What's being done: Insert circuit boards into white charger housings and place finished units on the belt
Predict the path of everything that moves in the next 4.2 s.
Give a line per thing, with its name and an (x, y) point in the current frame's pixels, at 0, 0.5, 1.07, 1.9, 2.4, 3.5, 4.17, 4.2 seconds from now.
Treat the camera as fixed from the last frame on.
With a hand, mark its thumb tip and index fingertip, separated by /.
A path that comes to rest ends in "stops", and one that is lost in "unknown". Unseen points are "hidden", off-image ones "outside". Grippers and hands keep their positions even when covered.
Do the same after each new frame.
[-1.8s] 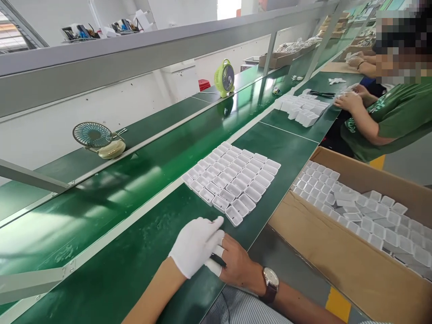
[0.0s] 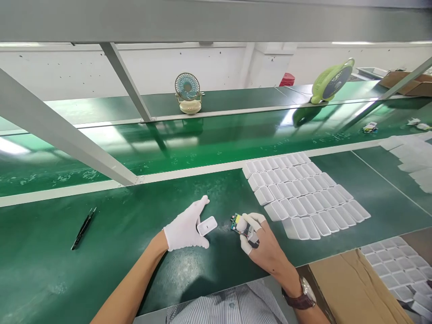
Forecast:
circuit board with white plug cap: (242, 226) (247, 227) (236, 229) (231, 228) (231, 227) (223, 222) (221, 214) (221, 214)
white charger housing: (207, 226) (219, 223) (221, 225) (220, 228) (221, 227) (225, 222) stops
left hand: (207, 243)/(207, 197) (221, 235)/(224, 212) (219, 232)/(227, 209) (223, 232)/(229, 214) (221, 232)/(228, 215) (223, 225)/(224, 214) (225, 216)/(224, 211) (225, 217)/(224, 211)
right hand: (248, 235)/(244, 215) (252, 235)/(251, 215) (243, 243)/(242, 221) (240, 241)/(236, 221) (240, 240)/(236, 219) (240, 236)/(234, 222) (236, 239)/(224, 235) (236, 239)/(224, 237)

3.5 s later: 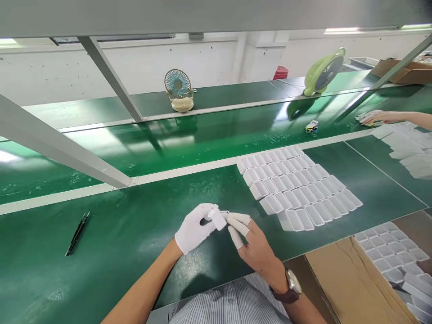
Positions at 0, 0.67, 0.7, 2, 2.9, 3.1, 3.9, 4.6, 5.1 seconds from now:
circuit board with white plug cap: (217, 219) (220, 209) (220, 209) (221, 212) (218, 218) (218, 215) (215, 218) (212, 221) (157, 148)
white charger housing: (220, 219) (225, 215) (225, 215) (224, 218) (219, 223) (214, 229) (213, 236) (212, 236) (164, 153)
left hand: (218, 221)/(219, 210) (219, 213)/(219, 208) (220, 214)/(219, 208) (208, 228)/(213, 228) (210, 231)/(211, 218) (218, 238)/(208, 212) (223, 236)/(214, 208) (221, 233)/(218, 223) (170, 153)/(167, 155)
right hand: (235, 232)/(227, 218) (231, 235)/(219, 232) (231, 235)/(220, 234) (229, 237)/(227, 246) (223, 228)/(215, 215) (222, 227)/(218, 213) (223, 225)/(216, 221) (226, 229)/(219, 219) (251, 239)/(245, 226)

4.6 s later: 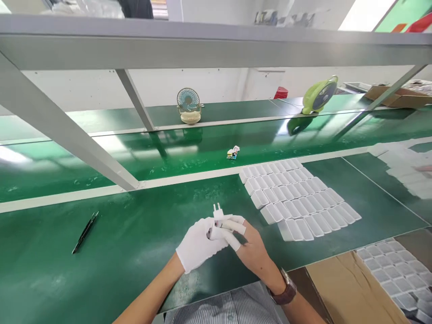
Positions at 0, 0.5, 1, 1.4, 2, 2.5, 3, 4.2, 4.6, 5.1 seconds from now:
circuit board with white plug cap: (219, 218) (178, 153) (171, 157) stops
white charger housing: (217, 232) (183, 157) (180, 161) stops
circuit board with white plug cap: (233, 153) (233, 153) (233, 153) (243, 149) (296, 241) (273, 238) (264, 227) (224, 226) (223, 223) (221, 223)
white charger housing: (268, 215) (268, 215) (268, 215) (268, 215) (268, 215) (246, 208) (206, 217) (217, 230) stops
left hand: (224, 237)/(221, 227) (179, 160)/(176, 162) (206, 168)/(199, 161) (222, 160)/(217, 155) (256, 217)/(263, 205) (248, 211)/(244, 215) (215, 227)/(211, 201) (216, 239)/(222, 213) (215, 238)/(222, 215) (215, 236)/(224, 220)
right hand: (229, 232)/(222, 222) (252, 245)/(246, 232) (252, 246)/(242, 237) (252, 245)/(246, 234) (256, 246)/(260, 229) (254, 250)/(252, 239) (253, 246)/(262, 222) (237, 242)/(231, 223) (237, 240)/(232, 218) (235, 239)/(230, 218)

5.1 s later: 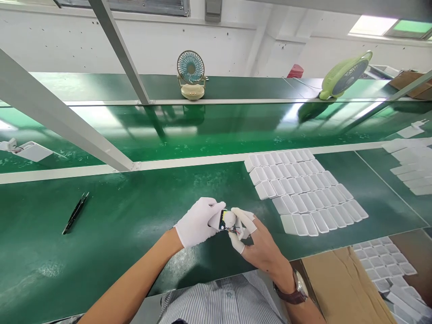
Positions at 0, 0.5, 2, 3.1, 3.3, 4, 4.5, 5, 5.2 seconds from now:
circuit board with white plug cap: (229, 221) (228, 221) (220, 217) (215, 207) (214, 206) (216, 205) (216, 205) (218, 208) (221, 210)
left hand: (215, 225)/(226, 210) (216, 225)/(226, 210) (222, 220)/(223, 209) (213, 216)/(204, 203) (220, 230)/(216, 231) (215, 222)/(218, 221) (213, 221)/(216, 219) (210, 221)/(216, 219) (219, 219)/(227, 198)
right hand: (237, 231)/(234, 210) (237, 232)/(234, 210) (237, 234)/(233, 218) (227, 232)/(227, 239) (230, 233)/(225, 235) (230, 232)/(225, 237) (225, 233)/(221, 233) (231, 231)/(225, 236) (232, 222)/(233, 206)

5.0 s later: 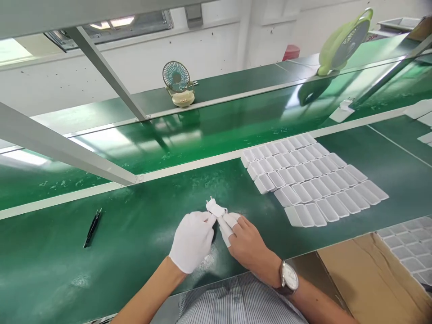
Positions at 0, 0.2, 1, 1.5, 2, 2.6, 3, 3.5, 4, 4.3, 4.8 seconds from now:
left hand: (208, 223)/(215, 220) (216, 220)/(219, 198) (210, 212)/(208, 194) (210, 212)/(209, 195) (210, 212)/(208, 195) (210, 212)/(209, 195) (211, 213)/(208, 196) (210, 212)/(208, 196) (205, 222)/(202, 217) (213, 229)/(218, 216) (211, 227)/(215, 225)
right hand: (229, 231)/(224, 236) (229, 221)/(227, 206) (223, 223)/(216, 211) (224, 223)/(217, 211) (227, 225)/(222, 211) (225, 224)/(219, 210) (221, 222)/(218, 213) (223, 223)/(220, 208) (230, 228)/(223, 216) (227, 231)/(225, 234) (226, 230)/(225, 240)

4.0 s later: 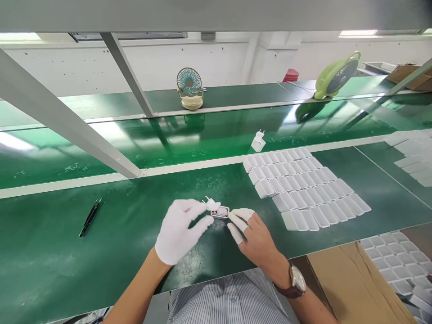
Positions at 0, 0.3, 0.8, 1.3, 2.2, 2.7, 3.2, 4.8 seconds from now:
circuit board with white plug cap: (214, 206) (213, 206) (214, 202) (212, 203) (213, 207) (218, 207) hidden (244, 200)
white charger housing: (220, 212) (221, 212) (223, 209) (220, 209) (218, 214) (223, 216) (236, 215) (236, 215)
left hand: (210, 217)/(208, 212) (216, 226)/(220, 215) (213, 225)/(217, 223) (210, 226)/(217, 221) (202, 171)/(194, 155) unknown
right hand: (233, 225)/(228, 213) (229, 229)/(226, 232) (229, 227)/(227, 237) (230, 222)/(223, 211) (225, 221)/(217, 209) (227, 220)/(217, 210) (241, 206)/(232, 199) (237, 222)/(233, 206)

